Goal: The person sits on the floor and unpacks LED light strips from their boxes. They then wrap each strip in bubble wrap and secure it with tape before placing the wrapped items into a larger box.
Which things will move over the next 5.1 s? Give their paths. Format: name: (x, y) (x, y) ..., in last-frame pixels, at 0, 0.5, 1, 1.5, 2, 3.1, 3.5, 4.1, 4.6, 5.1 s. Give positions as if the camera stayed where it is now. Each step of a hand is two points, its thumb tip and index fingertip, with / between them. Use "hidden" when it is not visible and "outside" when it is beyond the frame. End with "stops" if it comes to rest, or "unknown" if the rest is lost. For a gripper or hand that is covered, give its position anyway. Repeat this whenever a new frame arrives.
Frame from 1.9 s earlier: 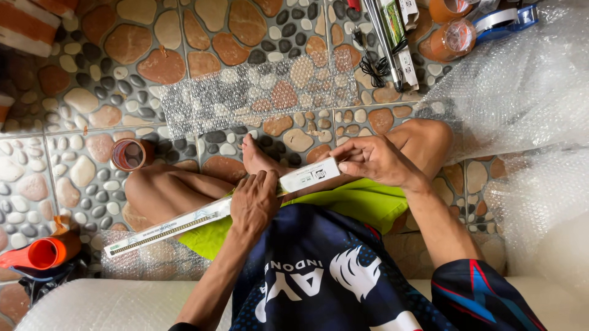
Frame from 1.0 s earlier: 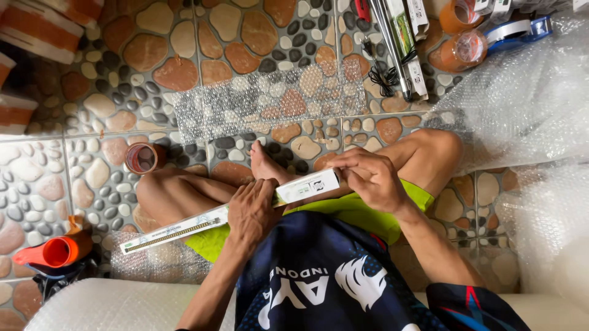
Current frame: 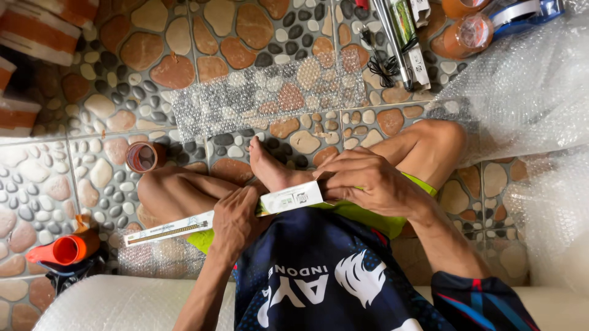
long white and green LED box: (225, 216) (182, 221) (159, 195) (67, 200) (181, 132) outside stops
long white and green LED box: hidden hidden hidden hidden outside outside outside outside outside (347, 15)
LED light tube with black cord: hidden (305, 168) (376, 172) outside outside outside outside outside outside outside
left hand: (273, 209)/(260, 199) (239, 206)/(229, 196) (242, 190)/(242, 173) (128, 171)/(115, 164) (263, 155)/(272, 137) (265, 130)/(244, 109) (244, 128)/(223, 113) (247, 128)/(223, 114) (244, 128)/(219, 113) (263, 93)/(255, 66)
right hand: (324, 191)/(325, 190) (368, 160)/(366, 161) (347, 185)/(362, 160) (403, 35)/(424, 45) (370, 0)/outside (383, 49)/(405, 23) (383, 28)/(382, 24) outside outside (392, 147)/(391, 122)

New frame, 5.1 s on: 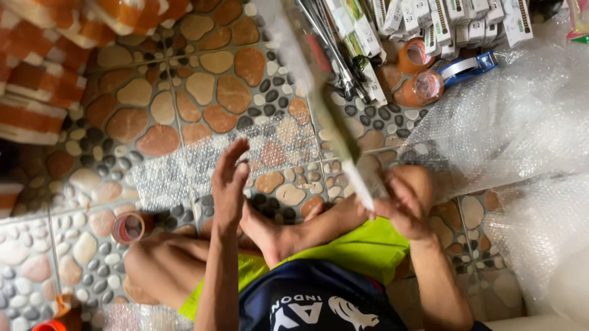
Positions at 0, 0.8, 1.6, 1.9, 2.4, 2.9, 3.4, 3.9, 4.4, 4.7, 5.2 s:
long white and green LED box: (318, 97) (86, 297) (90, 297) (95, 296) (109, 286) (111, 286) (113, 279) (112, 278) (211, 291) (166, 276) (68, 315)
left hand: (249, 165)/(240, 139) (65, 282)/(69, 274) (77, 273)/(90, 270) (87, 262)/(100, 261) (102, 251)/(111, 254) (97, 256)/(111, 259) (110, 250)/(119, 249) (101, 248)/(113, 255) (217, 278)/(215, 277) (142, 283)/(158, 282) (46, 299)/(67, 297)
right hand: (371, 204)/(367, 180) (268, 252)/(261, 233) (272, 253)/(262, 262) (271, 290)/(253, 262) (263, 268)/(270, 264) (266, 295)/(262, 258) (266, 289)/(262, 278) (259, 296)/(254, 242) (289, 190)/(279, 207) (297, 207)/(291, 205) (394, 186)/(373, 177)

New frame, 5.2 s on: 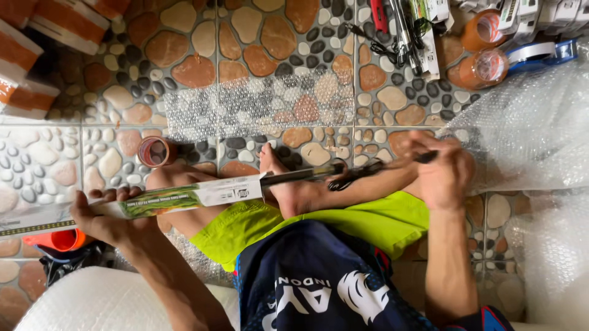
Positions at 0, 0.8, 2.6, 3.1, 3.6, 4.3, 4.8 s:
long white and green LED box: (97, 211) (86, 197) outside outside outside hidden hidden
long white and green LED box: hidden hidden outside outside (181, 27) (203, 198) (206, 206)
LED light tube with black cord: (299, 175) (342, 110) outside outside outside hidden hidden
left hand: (78, 193)/(97, 197) (65, 198)/(83, 200) (183, 138)/(182, 125) (257, 142)/(253, 133) (185, 32)/(212, 14) (215, 202)/(211, 189) (264, 207)/(264, 181)
right hand: (442, 150)/(420, 139) (395, 133)/(379, 117) (528, 9)/(534, 0) (471, 78)/(473, 62) (331, 207)/(324, 194) (318, 177)/(314, 157) (323, 186)/(307, 163)

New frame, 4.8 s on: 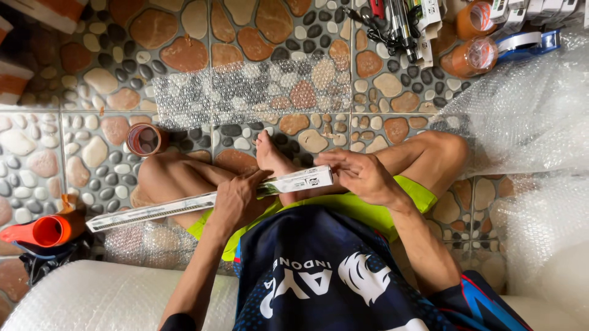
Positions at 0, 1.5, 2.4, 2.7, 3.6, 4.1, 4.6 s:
long white and green LED box: (214, 200) (228, 208) (227, 207) (223, 209) (217, 203) (200, 212) (145, 184)
LED light tube with black cord: hidden hidden hidden hidden (320, 164) (342, 154) (321, 158)
left hand: (270, 200)/(270, 173) (263, 200)/(257, 189) (261, 203)/(255, 191) (260, 204)/(255, 194) (264, 200)/(251, 187) (261, 198)/(248, 190) (217, 186)/(206, 164)
right hand: (334, 177)/(319, 154) (306, 188)/(298, 171) (315, 199)/(319, 175) (323, 186)/(325, 187) (345, 158)/(339, 163) (527, 120)/(507, 118) (352, 160)/(356, 146)

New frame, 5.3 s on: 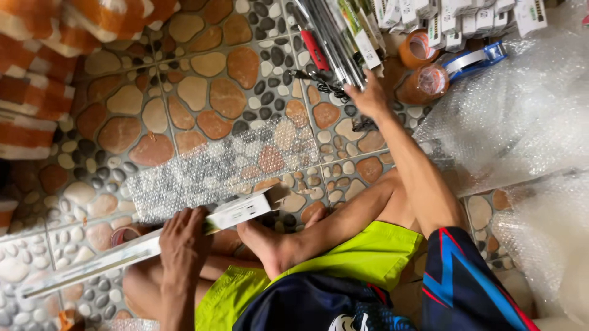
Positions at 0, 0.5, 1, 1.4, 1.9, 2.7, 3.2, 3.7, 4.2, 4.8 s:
long white and green LED box: (156, 244) (194, 99) outside (341, 10) (341, 10) (341, 10) hidden hidden hidden hidden
long white and green LED box: hidden hidden hidden outside outside (230, 126) (167, 303) (185, 310) (186, 324) (181, 330)
left hand: (202, 226)/(205, 216) (282, 160)/(274, 127) (285, 208)/(276, 204) (283, 200)/(278, 203) (278, 197)/(277, 206) (206, 141)/(245, 123) (182, 294)/(168, 280) (241, 280)/(237, 256) (271, 281)/(257, 270) (265, 292)/(249, 277)
right hand: (345, 86)/(363, 71) (341, 182)/(347, 165) (358, 49)/(374, 55) (380, 11)/(377, 0) (383, 33)/(387, 17) (320, 265)/(321, 242) (314, 205)/(295, 183) (292, 253)/(284, 235) (281, 286)/(271, 255) (272, 283)/(262, 271)

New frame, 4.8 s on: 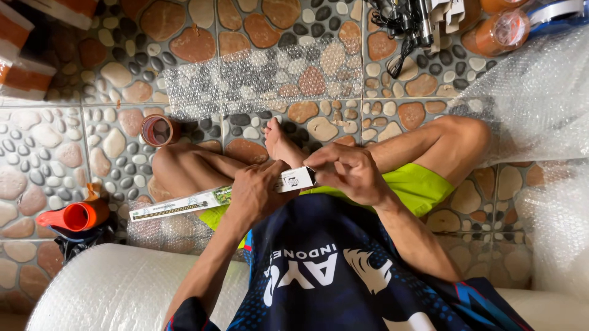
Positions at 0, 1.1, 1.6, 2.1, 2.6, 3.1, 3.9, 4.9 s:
long white and green LED box: (224, 196) (224, 201) (208, 198) (169, 209) (90, 176) (126, 144) outside outside
LED light tube with black cord: hidden hidden (326, 166) (321, 186) (328, 144) outside outside outside
left hand: (296, 195)/(284, 177) (299, 198)/(290, 179) (290, 186)/(276, 177) (281, 196)/(280, 189) (180, 160)/(188, 147) (225, 156)/(236, 136) (346, 110)/(343, 88) (309, 130)/(308, 128)
right hand: (318, 172)/(309, 161) (332, 179)/(341, 179) outside/(580, 106) (310, 207)/(307, 178) (432, 137)/(449, 140) (429, 21)/(434, 38) (418, 44)/(437, 38) outside

